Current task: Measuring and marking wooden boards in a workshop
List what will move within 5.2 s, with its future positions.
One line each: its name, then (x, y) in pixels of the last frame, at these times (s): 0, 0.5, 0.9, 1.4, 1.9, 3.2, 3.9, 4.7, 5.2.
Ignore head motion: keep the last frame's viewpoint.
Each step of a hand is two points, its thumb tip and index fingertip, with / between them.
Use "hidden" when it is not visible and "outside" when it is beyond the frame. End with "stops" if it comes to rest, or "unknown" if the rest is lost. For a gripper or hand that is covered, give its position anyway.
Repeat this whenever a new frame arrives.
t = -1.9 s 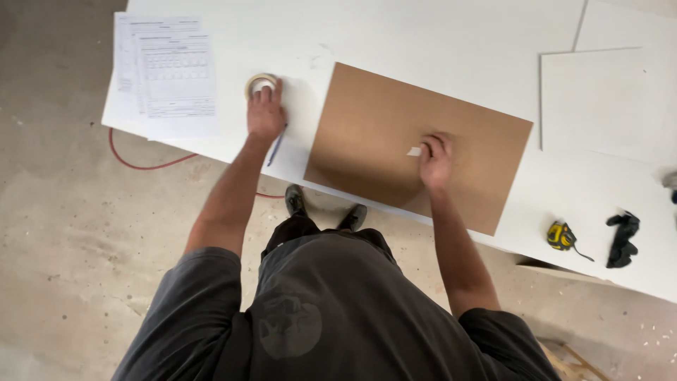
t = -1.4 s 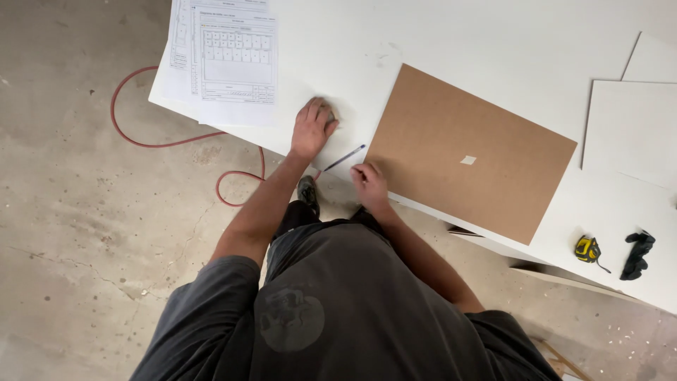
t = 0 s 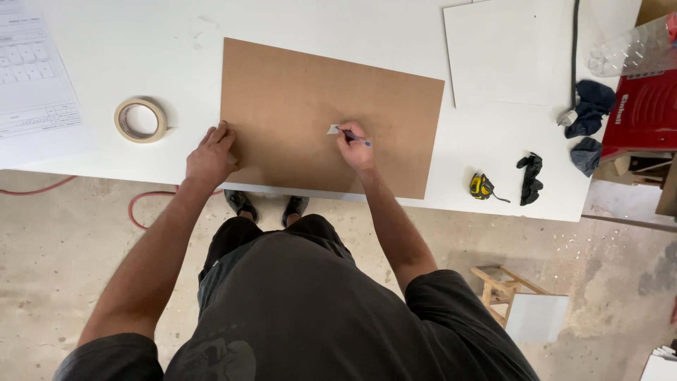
brown and white board: (330, 121) (330, 121) (330, 121) (326, 128) (372, 299) outside outside hidden hidden
blue ballpoint pen: (353, 137) (311, 122) (190, 129) (199, 160) stops
small piece of masking tape: (333, 129) (333, 129) (333, 129) (330, 130) (369, 288) hidden hidden hidden hidden
left hand: (237, 167)/(232, 132) (246, 156)/(234, 135) (208, 147)/(192, 137) (233, 140)/(215, 129) (291, 210)/(273, 207) outside outside outside outside
right hand: (339, 131)/(337, 127) (297, 142)/(301, 144) (237, 193)/(252, 208) (409, 174)/(428, 185) outside outside outside outside outside

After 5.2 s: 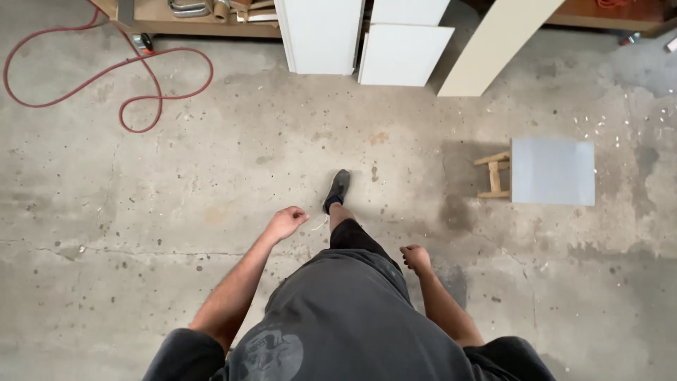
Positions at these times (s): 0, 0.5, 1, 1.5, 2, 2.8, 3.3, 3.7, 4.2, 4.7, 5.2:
brown and white board: (320, 34) (320, 34) (320, 34) (320, 34) (322, 31) outside outside outside outside outside outside
left hand: (308, 216)/(304, 214) (275, 118)/(271, 125) (268, 34)/(263, 44) (302, 3)/(307, 1) (319, 22)/(319, 16) outside outside outside outside outside outside
right hand: (401, 248)/(404, 251) (376, 110)/(377, 116) outside outside outside outside outside outside outside outside outside

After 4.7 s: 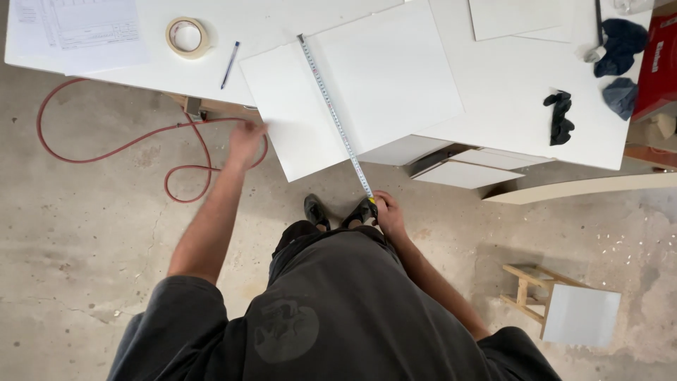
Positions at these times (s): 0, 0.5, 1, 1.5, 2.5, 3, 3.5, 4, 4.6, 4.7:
brown and white board: (351, 90) (347, 99) (347, 95) (351, 92) (349, 93) (362, 88) (378, 49) (402, 53) (360, 50) (360, 50)
masking tape roll: (187, 37) (187, 37) (187, 37) (187, 37) (187, 37) (187, 37) (187, 37) (187, 37) (215, 45) (243, 58)
yellow and black tape measure: (373, 205) (371, 206) (371, 204) (406, 136) (461, 101) (504, 107) (512, 113) (516, 119) stops
left hand: (264, 123)/(254, 124) (283, 156)/(281, 160) (284, 157)/(283, 160) (281, 168)/(279, 168) (281, 169)/(270, 160) (355, 145)/(360, 131) (353, 27)/(343, 18) (268, 36)/(262, 25) (228, 61)/(226, 54) (252, 72)/(251, 67)
right hand: (377, 197)/(371, 195) (370, 200)/(365, 197) (374, 198)/(370, 193) (405, 139)/(396, 136) (467, 100)/(455, 94) (515, 102)/(508, 94) (504, 112)/(524, 90) (481, 80)/(477, 86) (398, 82)/(401, 80) (340, 84)/(340, 80)

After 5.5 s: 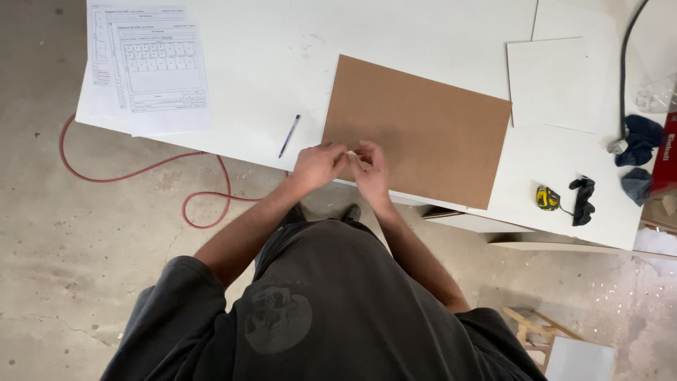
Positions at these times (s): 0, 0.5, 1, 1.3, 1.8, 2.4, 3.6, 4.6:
masking tape roll: (344, 159) (306, 131) (272, 106) (265, 103) (267, 109) stops
blue ballpoint pen: (289, 135) (289, 135) (289, 135) (289, 135) (297, 132) (437, 145) (442, 126) (166, 117)
left hand: (344, 158)/(343, 153) (359, 159)/(357, 158) (288, 116)/(288, 104) (280, 118)/(276, 94) (294, 144)/(288, 143) (384, 150)/(380, 138) (352, 170)/(351, 158) (188, 153)/(178, 133)
right hand: (351, 155)/(359, 145) (365, 165)/(364, 163) (410, 133)/(422, 122) (413, 130)/(424, 122) (423, 131)/(431, 121) (422, 139)/(419, 138) (426, 126)/(423, 132) (165, 117)/(167, 116)

